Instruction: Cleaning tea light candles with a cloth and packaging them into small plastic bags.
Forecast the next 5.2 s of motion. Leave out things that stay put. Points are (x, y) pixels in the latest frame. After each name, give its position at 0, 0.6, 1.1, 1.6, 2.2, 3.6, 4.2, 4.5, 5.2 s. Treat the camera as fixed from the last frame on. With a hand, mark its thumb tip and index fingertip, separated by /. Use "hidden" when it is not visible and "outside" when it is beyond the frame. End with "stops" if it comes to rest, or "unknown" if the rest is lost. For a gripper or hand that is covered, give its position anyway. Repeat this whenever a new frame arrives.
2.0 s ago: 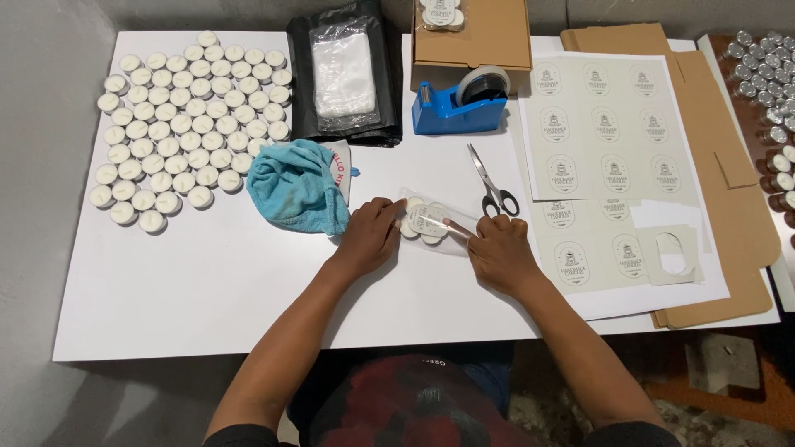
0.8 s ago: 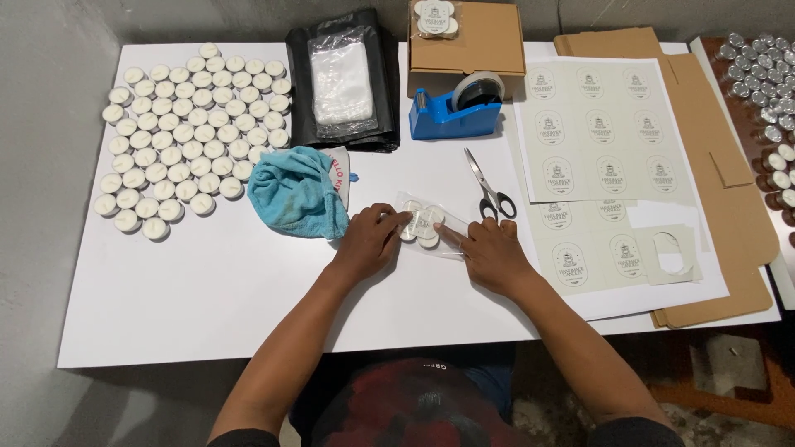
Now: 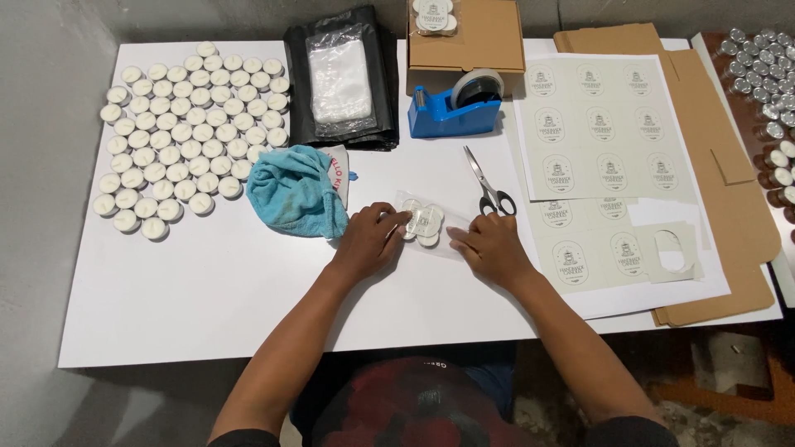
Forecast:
left hand: (401, 226)/(409, 217) (403, 226)/(407, 217) (403, 228)/(408, 218) (403, 227)/(408, 216) (403, 227)/(407, 216) (407, 216)/(412, 209) (405, 229)/(400, 230) (407, 210)/(405, 216) (407, 215)/(407, 221)
right hand: (454, 241)/(460, 241) (464, 255)/(442, 242) (463, 255)/(446, 235) (461, 253)/(446, 232) (461, 252)/(443, 230) (475, 219)/(472, 219) (452, 191)/(448, 192) (459, 200)/(456, 186) (456, 217)/(453, 221)

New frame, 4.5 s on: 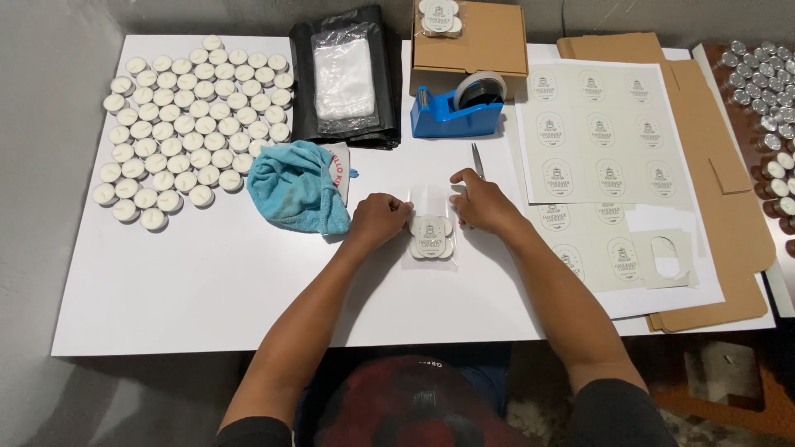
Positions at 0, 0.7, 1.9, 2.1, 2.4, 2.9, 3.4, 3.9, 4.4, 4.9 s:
clear plastic bag of four tea lights with label: (431, 232) (431, 233) (426, 216) (427, 212) (427, 205) (430, 195) (425, 213) (423, 225) (422, 223) (419, 219)
left hand: (406, 208)/(404, 214) (406, 213)/(406, 219) (398, 193)/(405, 195) (401, 192)/(406, 193) (397, 187)/(400, 192) (399, 180)/(401, 186) (400, 223)/(400, 226) (397, 243)/(395, 254) stops
right hand: (458, 200)/(455, 186) (455, 216)/(452, 221) (453, 190)/(451, 191) (455, 186)/(454, 186) (455, 185)/(455, 186) (461, 178)/(459, 182) (457, 217)/(456, 220) (456, 245)/(453, 247) (451, 246)/(451, 249) (434, 243)/(423, 238)

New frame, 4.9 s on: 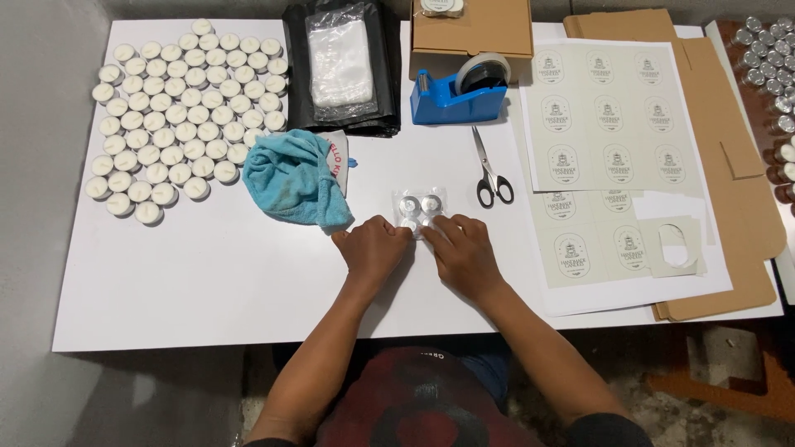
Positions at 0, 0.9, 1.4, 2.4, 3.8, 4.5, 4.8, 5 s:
blue tape dispenser: (460, 97) (460, 97) (460, 97) (460, 95) (458, 107) (469, 114) stops
left hand: (398, 231)/(396, 242) (407, 216)/(411, 210) (407, 211)/(410, 204) stops
right hand: (435, 236)/(423, 231) (427, 242)/(417, 229) (429, 248)/(428, 221) (427, 127)/(436, 85) (458, 139)/(427, 112) (506, 134)/(458, 138) (516, 139)/(465, 145) (519, 142)/(470, 144)

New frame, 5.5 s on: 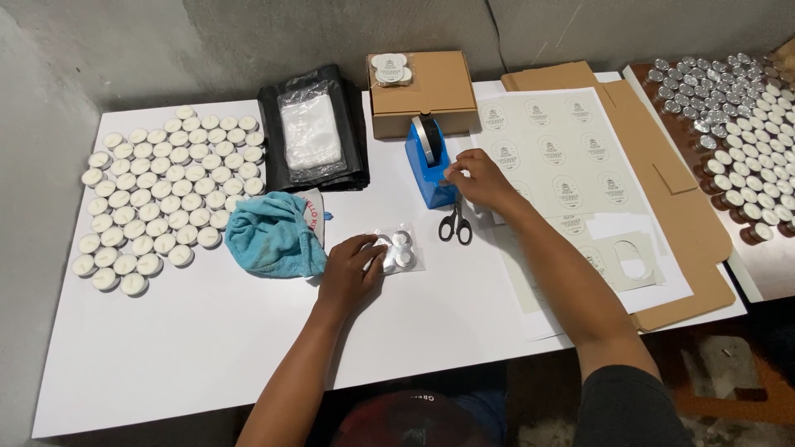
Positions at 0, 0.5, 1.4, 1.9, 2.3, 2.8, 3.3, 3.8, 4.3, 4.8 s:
right hand: (451, 176)/(448, 175) (443, 169)/(440, 172) (447, 180)/(444, 186) (449, 188)/(460, 182) (447, 191)/(454, 192) (446, 192)/(448, 191) (447, 202)/(448, 198) (440, 208)/(440, 204) (402, 237)/(398, 232) (397, 244)/(389, 240)

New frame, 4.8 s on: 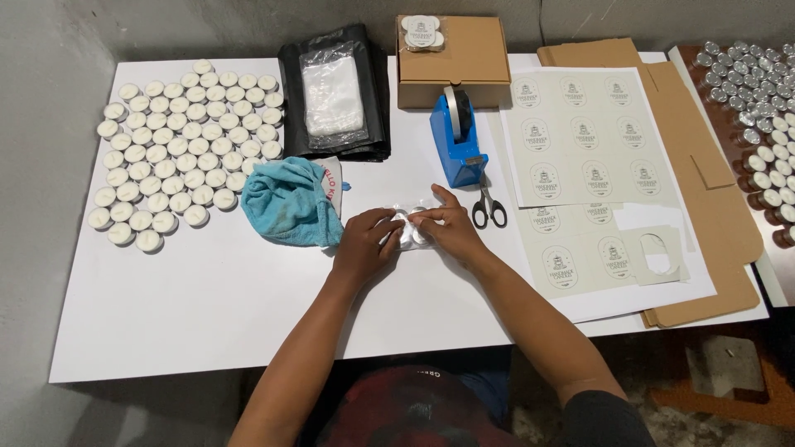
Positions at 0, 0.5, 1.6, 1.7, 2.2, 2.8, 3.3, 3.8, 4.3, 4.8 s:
left hand: (400, 228)/(402, 222) (400, 229)/(404, 222) (399, 229)/(402, 222) (399, 229)/(403, 222) (399, 229)/(403, 222) (400, 230)/(403, 223) (399, 231)/(403, 223) (399, 230)/(402, 222) (395, 232)/(402, 223) (401, 251)/(399, 219)
right hand: (417, 220)/(408, 215) (418, 223)/(411, 218) (413, 224)/(412, 219) (411, 224)/(412, 220) (412, 224)/(414, 220) (413, 223)/(421, 206) (414, 215)/(423, 198) (414, 223)/(403, 213) (422, 249)/(415, 218) (432, 238)/(422, 222)

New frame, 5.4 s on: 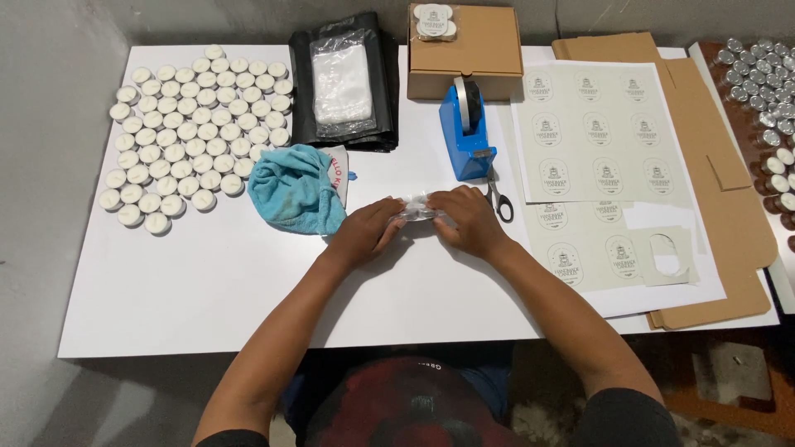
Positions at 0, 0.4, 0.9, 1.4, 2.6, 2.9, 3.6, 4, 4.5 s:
left hand: (402, 223)/(403, 206) (393, 179)/(402, 204) (394, 192)/(396, 189) (399, 189)/(402, 193) (397, 193)/(401, 196) (386, 187)/(391, 188) (389, 192)/(393, 186) (394, 191)/(396, 186) (393, 212)/(394, 186)
right hand: (432, 218)/(428, 206) (428, 189)/(426, 180) (429, 206)/(426, 178) (430, 219)/(430, 180) (418, 228)/(416, 185) (429, 223)/(437, 186) (422, 221)/(428, 202) (417, 229)/(433, 192) (421, 230)/(441, 178)

